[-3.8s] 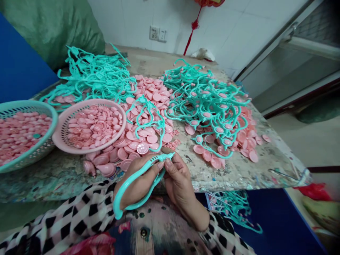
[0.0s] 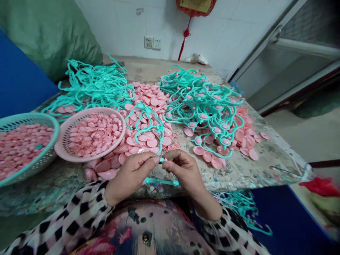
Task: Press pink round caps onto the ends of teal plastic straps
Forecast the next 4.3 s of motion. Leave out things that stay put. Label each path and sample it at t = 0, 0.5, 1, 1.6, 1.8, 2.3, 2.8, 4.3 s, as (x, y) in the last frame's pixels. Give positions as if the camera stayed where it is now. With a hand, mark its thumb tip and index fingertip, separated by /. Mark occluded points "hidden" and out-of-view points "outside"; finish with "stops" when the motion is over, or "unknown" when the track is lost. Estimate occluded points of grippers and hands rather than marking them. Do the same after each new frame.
teal plastic strap with pink disc: (161, 181) (165, 178) (169, 176) (173, 183) (172, 180) (175, 179) (181, 184) (185, 196)
small pink cap: hidden hidden hidden hidden hidden (181, 180) (187, 186) (193, 181)
left hand: (159, 158)/(164, 165) (163, 166)/(170, 172) (165, 175)/(164, 184) (170, 183)/(167, 195) (170, 180)/(166, 191) (173, 177)/(168, 191) (180, 184)/(177, 194) (186, 182)/(185, 192)
right hand: (163, 164)/(165, 161) (168, 172)/(166, 167) (171, 182)/(168, 182) (178, 190)/(174, 193) (177, 185)/(174, 189) (179, 183)/(178, 188) (189, 199)/(175, 182) (193, 186)/(188, 191)

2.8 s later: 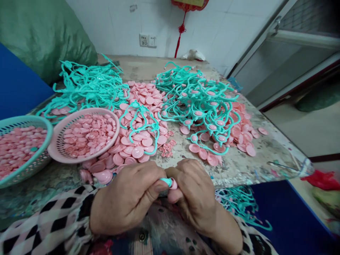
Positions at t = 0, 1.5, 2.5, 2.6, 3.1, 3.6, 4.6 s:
teal plastic strap with pink disc: (167, 182) (172, 195) (186, 206) (187, 215) (159, 189) (160, 191) (158, 198)
small pink cap: (174, 184) (180, 179) (203, 192) (203, 204) (173, 164) (173, 168) (169, 186)
left hand: (165, 182)/(164, 193) (173, 180)/(173, 190) (179, 193)/(183, 176) (173, 180)/(176, 160) (156, 160)/(156, 164) (158, 161)/(155, 165) (158, 166)/(157, 171)
right hand: (172, 197)/(163, 180) (179, 184)/(176, 189) (195, 174)/(191, 170) (190, 178)/(188, 178) (176, 156)/(174, 155) (172, 152)/(172, 153) (159, 175)/(159, 171)

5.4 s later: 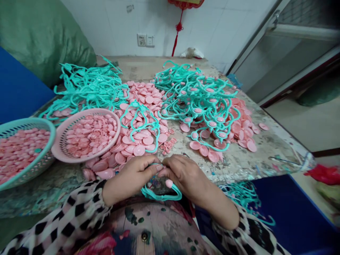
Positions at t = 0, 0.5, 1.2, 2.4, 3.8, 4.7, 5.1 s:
teal plastic strap with pink disc: (161, 196) (162, 198) (164, 198) (170, 200) (167, 193) (168, 193) (166, 189)
small pink cap: (169, 183) (172, 187) (174, 189) (180, 191) hidden hidden hidden
small pink cap: hidden (165, 167) (166, 168) (168, 167) (171, 170) (170, 168) (169, 168)
left hand: (162, 166)/(160, 175) (162, 166)/(162, 173) (162, 166)/(159, 176) (163, 165)/(162, 175) (166, 169)/(163, 179) (163, 178)/(166, 182) (163, 169)/(168, 172)
right hand: (161, 173)/(163, 169) (165, 172)/(164, 172) (166, 173)/(164, 173) (166, 172)/(163, 170) (170, 174)/(169, 179) (173, 174)/(173, 187) (176, 168)/(168, 178)

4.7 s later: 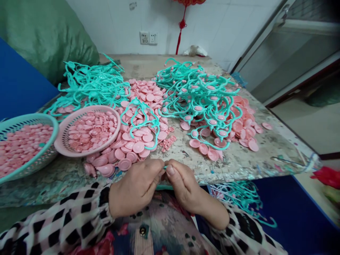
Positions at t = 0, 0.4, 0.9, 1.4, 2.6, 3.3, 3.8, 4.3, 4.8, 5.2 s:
teal plastic strap with pink disc: (164, 187) (163, 183) (151, 181) (155, 163) (161, 143) hidden hidden hidden hidden hidden
small pink cap: hidden hidden (164, 150) (162, 129) (180, 115) hidden hidden hidden hidden hidden
small pink cap: (167, 163) (166, 163) (152, 148) (150, 128) hidden hidden hidden hidden hidden hidden
left hand: (160, 172)/(163, 177) (160, 163)/(165, 167) (148, 147)/(151, 147) (135, 140)/(138, 133) (154, 172)/(159, 178) (153, 175)/(161, 181) stops
right hand: (169, 168)/(170, 182) (173, 163)/(165, 173) (161, 182)/(157, 177) (166, 162)/(164, 170) (168, 143)/(167, 148) (197, 103)/(197, 101) (157, 158)/(153, 157) (152, 126)/(157, 115) (152, 118)/(154, 113) (145, 115)/(145, 119)

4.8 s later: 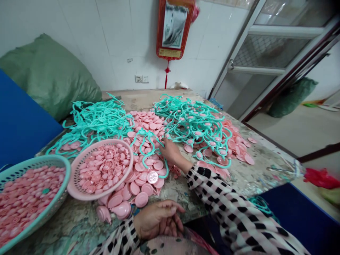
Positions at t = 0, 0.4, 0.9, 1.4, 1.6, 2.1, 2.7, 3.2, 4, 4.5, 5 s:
teal plastic strap: (149, 140) (148, 142) (157, 126) (163, 122) (175, 121) (180, 177) (172, 189) (173, 200) (173, 198) (173, 193) (177, 190)
teal plastic strap: (157, 156) (157, 156) (157, 156) (157, 156) (157, 156) (157, 156) (157, 156) (157, 156) (152, 146) stops
left hand: (176, 208)/(183, 212) (176, 209)/(183, 212) (177, 208)/(183, 212) (176, 208)/(183, 212) (176, 209)/(183, 213) (176, 217)/(182, 203) (172, 200)/(181, 203) (178, 230)/(186, 232) (177, 229)/(185, 229) (178, 221)/(185, 221) (177, 214)/(185, 214)
right hand: (160, 146)/(161, 141) (155, 144)/(155, 148) (158, 138)/(161, 139) (161, 132)/(162, 133) (167, 133)/(166, 134) (194, 192)/(190, 195) (189, 195)/(184, 198) (170, 169)/(169, 164) (166, 156)/(162, 148) (177, 174)/(170, 181) (186, 192)/(189, 205)

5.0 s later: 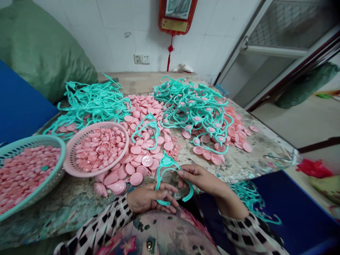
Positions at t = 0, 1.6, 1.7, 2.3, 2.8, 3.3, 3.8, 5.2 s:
teal plastic strap: (170, 171) (164, 177) (164, 177) (165, 177) (169, 174) (169, 174) (170, 176) (163, 169)

